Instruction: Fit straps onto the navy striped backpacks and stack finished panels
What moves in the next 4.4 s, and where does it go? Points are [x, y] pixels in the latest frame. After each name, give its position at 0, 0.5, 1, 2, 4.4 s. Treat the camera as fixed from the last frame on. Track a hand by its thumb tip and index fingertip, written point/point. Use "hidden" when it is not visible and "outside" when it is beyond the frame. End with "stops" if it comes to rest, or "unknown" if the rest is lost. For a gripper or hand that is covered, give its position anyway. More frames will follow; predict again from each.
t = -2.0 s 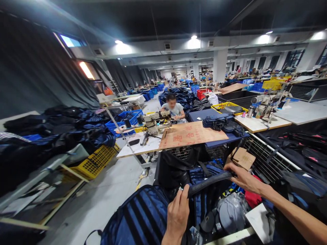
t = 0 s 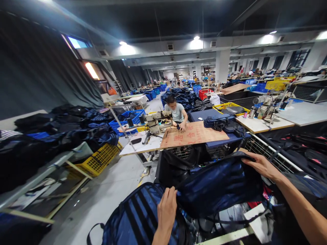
navy striped backpack panel: [220, 185] [213, 190] [225, 192] [141, 244] [157, 194]
navy striped backpack panel: hidden hidden hidden [209, 181] [198, 171]
left hand: [176, 192]/[177, 190] [191, 189]/[200, 181] [201, 234]/[201, 221] [150, 230]/[146, 221] [162, 217]/[153, 209]
right hand: [243, 160]/[237, 155] [229, 183]/[223, 179] [242, 164]/[237, 162] [171, 205]/[172, 202] [202, 173]/[205, 175]

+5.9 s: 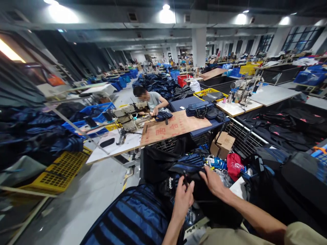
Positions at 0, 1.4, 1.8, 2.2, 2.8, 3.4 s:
navy striped backpack panel: [204, 191] [221, 189] [221, 202] [216, 199] [215, 208] [218, 201]
left hand: [191, 183]/[187, 176] [220, 206]/[214, 190] [192, 200]/[193, 194] [177, 185]/[182, 176] [172, 190]/[177, 178] [187, 191]/[193, 179]
right hand: [201, 172]/[202, 171] [223, 183]/[216, 170] [227, 197]/[226, 187] [224, 194]/[221, 186] [229, 206]/[227, 191] [219, 171]/[217, 163]

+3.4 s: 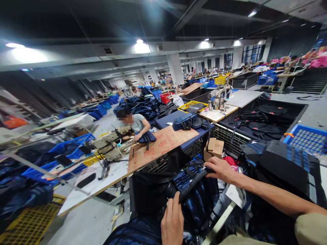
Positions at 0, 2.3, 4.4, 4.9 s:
navy striped backpack panel: [197, 201] [176, 216] hidden outside
right hand: [206, 175]/[203, 168] [182, 175]/[178, 169] [187, 184]/[188, 187] [184, 179]/[185, 178]

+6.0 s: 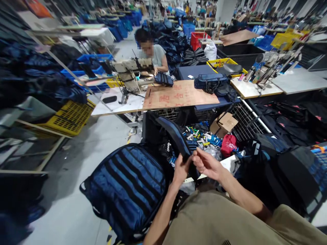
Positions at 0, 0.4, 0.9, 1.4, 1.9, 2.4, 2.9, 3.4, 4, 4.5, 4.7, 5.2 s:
navy striped backpack panel: [176, 140] [178, 158] [177, 158] [176, 154] [223, 150] [200, 140] [198, 160] [194, 160] [192, 157] [192, 164] [191, 164] [215, 159]
left hand: [191, 157]/[189, 153] [181, 148]/[176, 149] [182, 156]/[180, 154] [188, 152]/[186, 149] [125, 169]/[126, 171] [186, 145]/[189, 141] [215, 161]/[212, 150] [172, 158]/[177, 160] [167, 161]/[174, 153] [162, 163]/[172, 152] [174, 163]/[184, 153] [185, 174]/[180, 175]
right hand: [195, 147]/[194, 154] [191, 167]/[189, 165] [190, 167]/[190, 170] [187, 160]/[186, 153] [231, 125]/[232, 127] [196, 159]/[199, 156] [215, 148]/[208, 137] [210, 164]/[215, 159] [217, 137]/[217, 139] [217, 139]/[213, 139] [208, 151]/[202, 141] [229, 129]/[223, 127]

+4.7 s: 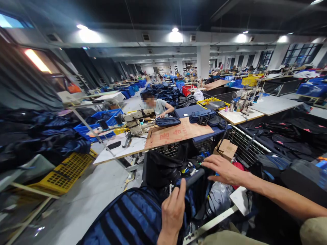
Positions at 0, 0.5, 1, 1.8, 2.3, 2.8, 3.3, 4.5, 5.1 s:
navy striped backpack panel: [193, 191] [216, 183] [216, 181] [205, 201] [207, 183] [169, 204] outside hidden outside
navy striped backpack panel: [192, 187] [192, 187] [192, 187] [192, 187] [192, 187] [192, 187] [192, 187] [192, 187] [187, 181]
left hand: [178, 192]/[185, 178] [190, 206]/[186, 211] [178, 205]/[176, 204] [182, 192]/[184, 188] [161, 242]/[165, 230] [78, 236]/[71, 240] outside unknown
right hand: [208, 176]/[200, 166] [220, 152]/[216, 151] [232, 141]/[230, 144] [214, 185]/[210, 184] [212, 163]/[211, 162] [170, 177]/[178, 181] [131, 204]/[140, 210] unknown

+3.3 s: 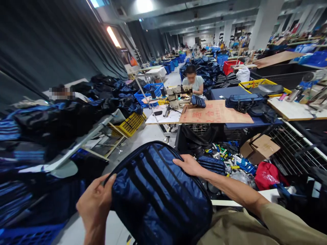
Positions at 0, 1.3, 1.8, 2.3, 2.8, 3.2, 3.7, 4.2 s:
navy striped backpack panel: [212, 165] [212, 165] [210, 159] [207, 152] [210, 163] [211, 165] [208, 153] [223, 168]

